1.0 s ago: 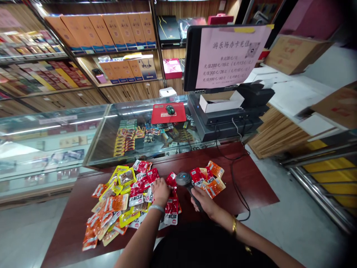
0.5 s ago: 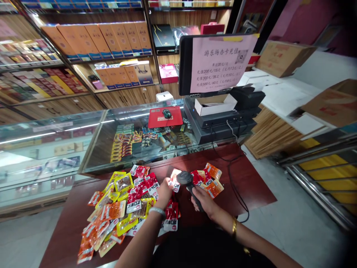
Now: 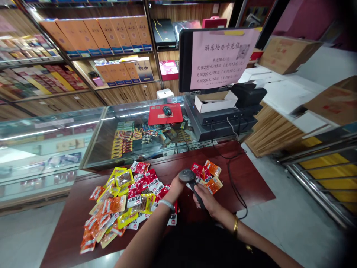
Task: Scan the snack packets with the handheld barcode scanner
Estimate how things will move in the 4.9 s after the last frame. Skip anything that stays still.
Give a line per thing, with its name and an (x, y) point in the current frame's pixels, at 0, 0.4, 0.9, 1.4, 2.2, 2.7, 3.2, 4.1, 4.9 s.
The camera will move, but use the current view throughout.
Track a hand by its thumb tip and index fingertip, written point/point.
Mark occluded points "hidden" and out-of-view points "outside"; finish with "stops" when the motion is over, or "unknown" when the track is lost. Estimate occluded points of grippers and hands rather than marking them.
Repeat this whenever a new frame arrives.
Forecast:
handheld barcode scanner: (191, 182) (185, 185) (183, 186) (188, 183) (193, 180) (190, 181) (190, 181) (189, 181) (187, 179)
red snack packet: (190, 184) (194, 178) (194, 178) (194, 178) hidden hidden hidden hidden hidden
red snack packet: hidden (153, 183) (154, 179) (165, 176) (193, 182) hidden hidden hidden hidden
red snack packet: hidden hidden hidden hidden (161, 174) (164, 178) (171, 174) (188, 165) (188, 165)
left hand: (185, 179)/(186, 175) (162, 193)/(151, 190) (164, 192)/(154, 186) (163, 177)/(164, 177) (173, 175)/(168, 171) (162, 182)/(158, 175) (165, 174)/(164, 177) (166, 190)/(165, 184) (169, 188)/(169, 188)
right hand: (195, 186)/(194, 191) (189, 188)/(189, 195) (186, 189)/(186, 195) (191, 188)/(191, 192) (197, 182)/(196, 189) (193, 184)/(192, 190) (194, 184)/(192, 189) (192, 184)/(192, 189) (190, 184)/(190, 189)

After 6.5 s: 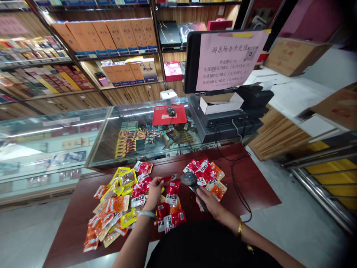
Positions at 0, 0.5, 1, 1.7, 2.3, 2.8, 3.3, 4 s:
handheld barcode scanner: (192, 185) (190, 186) (192, 186) (191, 184) (191, 184) (202, 186) (193, 192) (194, 187)
red snack packet: (166, 179) (173, 174) (178, 171) (192, 167) hidden hidden hidden hidden
red snack packet: (173, 188) (173, 188) (173, 188) (174, 187) (178, 181) (191, 183) hidden hidden
red snack packet: hidden hidden hidden (178, 216) (178, 216) (178, 216) (179, 203) (180, 186)
left hand: (166, 180)/(161, 181) (169, 176)/(166, 178) (175, 173)/(173, 175) (173, 192)/(169, 188) (180, 185)/(175, 183) (189, 185)/(185, 179) (173, 211)/(170, 203) (184, 188)/(179, 184)
right hand: (197, 189)/(196, 194) (195, 191)/(191, 193) (196, 191)/(194, 194) (195, 189)/(194, 194) (195, 189)/(194, 193) (206, 191)/(204, 195) (197, 196)/(196, 199) (198, 193)/(194, 194)

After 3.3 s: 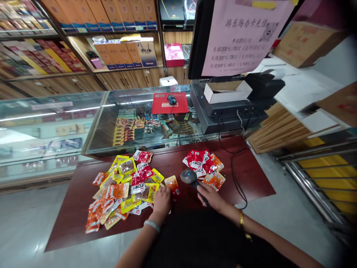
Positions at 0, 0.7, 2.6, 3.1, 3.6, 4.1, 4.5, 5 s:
handheld barcode scanner: (193, 182) (194, 177) (196, 180) (199, 181) (182, 187) (178, 190) (194, 181) (200, 178)
red snack packet: (180, 192) (181, 176) hidden hidden hidden hidden hidden hidden
orange snack packet: (172, 185) (172, 185) (184, 174) (205, 172) stops
red snack packet: hidden hidden hidden hidden (163, 202) (166, 203) (180, 180) (192, 175)
left hand: (172, 199)/(170, 192) (183, 177)/(178, 174) (185, 183)/(184, 179) (187, 181)/(186, 172) (160, 201)/(152, 198) (161, 204)/(158, 202) (181, 181)/(176, 180) (187, 176)/(185, 173)
right hand: (198, 186)/(195, 189) (199, 183)/(194, 184) (202, 186)/(197, 189) (204, 187)/(201, 190) (186, 191)/(182, 191) (181, 195)/(178, 193) (199, 186)/(195, 189) (206, 183)/(203, 187)

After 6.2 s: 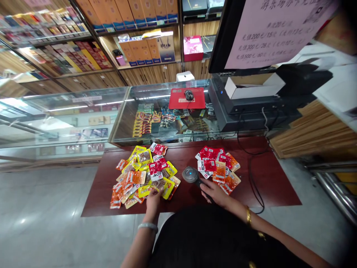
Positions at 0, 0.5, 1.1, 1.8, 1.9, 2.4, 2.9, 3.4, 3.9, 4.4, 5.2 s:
handheld barcode scanner: (195, 179) (196, 178) (211, 176) (201, 175) (199, 175) (198, 174) (199, 173) (206, 173) (190, 174) (185, 174) (207, 167)
yellow snack packet: (163, 187) (178, 183) (198, 176) (213, 170) stops
red snack packet: hidden hidden hidden (164, 161) (163, 160) (164, 161) (179, 164) (192, 162) stops
red snack packet: hidden hidden hidden hidden hidden hidden (159, 169) (159, 169) (159, 170) (169, 165) (199, 168)
left hand: (165, 185)/(159, 194) (177, 188)/(172, 190) (196, 179)/(190, 180) (166, 165)/(160, 166) (166, 162)/(157, 160) (164, 164)/(158, 159) (175, 162)/(170, 162) (188, 162)/(185, 161) (161, 173)/(153, 175) (168, 172)/(166, 170) (200, 171)/(199, 167)
right hand: (200, 184)/(195, 182) (202, 185)/(196, 181) (218, 183)/(214, 187) (206, 181)/(202, 182) (204, 180)/(199, 180) (202, 179)/(197, 179) (204, 179)/(199, 179) (212, 179)/(208, 183) (193, 178)/(190, 179) (189, 177)/(186, 176) (212, 172)/(208, 176)

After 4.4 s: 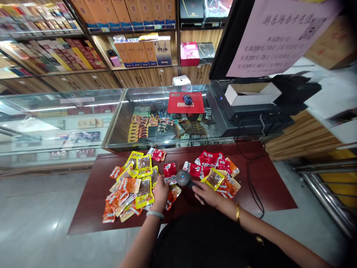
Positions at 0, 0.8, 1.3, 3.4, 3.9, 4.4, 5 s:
handheld barcode scanner: (187, 182) (210, 174) (193, 170) (203, 175) (207, 175) (205, 178) (204, 177)
red snack packet: (170, 173) (202, 176) (192, 176) hidden hidden hidden hidden
red snack packet: (157, 155) (157, 155) (157, 153) (188, 169) (191, 167) stops
left hand: (168, 180)/(166, 178) (201, 178)/(200, 173) (167, 159)/(160, 152) (184, 174)/(182, 175) (196, 175)/(196, 171) (174, 168)/(170, 164) (171, 158)/(179, 163)
right hand: (192, 187)/(188, 184) (216, 180)/(211, 184) (197, 173)/(193, 176) (207, 178)/(206, 183) (214, 180)/(211, 184) (211, 183)/(209, 187) (210, 183)/(207, 187)

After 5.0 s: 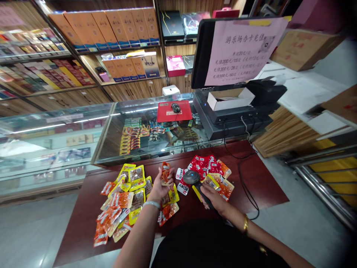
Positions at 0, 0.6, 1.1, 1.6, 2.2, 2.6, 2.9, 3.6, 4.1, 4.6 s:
handheld barcode scanner: (195, 182) (195, 182) (198, 180) (195, 183) (193, 185) (191, 189) (190, 189) (194, 189) (200, 185) (192, 187)
orange snack packet: (166, 174) (173, 172) (179, 171) (199, 174) (199, 174) (199, 174) (199, 174) hidden hidden hidden
yellow snack packet: (172, 195) (172, 195) (171, 195) (170, 194) (170, 179) (171, 174) (175, 173) (198, 172) (201, 171) (208, 172)
right hand: (201, 187)/(199, 192) (200, 187)/(197, 190) (203, 185)/(202, 191) (200, 188)/(199, 193) (198, 190)/(195, 194) (196, 194)/(193, 195) (196, 194)/(191, 196) (199, 194)/(195, 197) (204, 190)/(201, 193) (196, 192)/(193, 194)

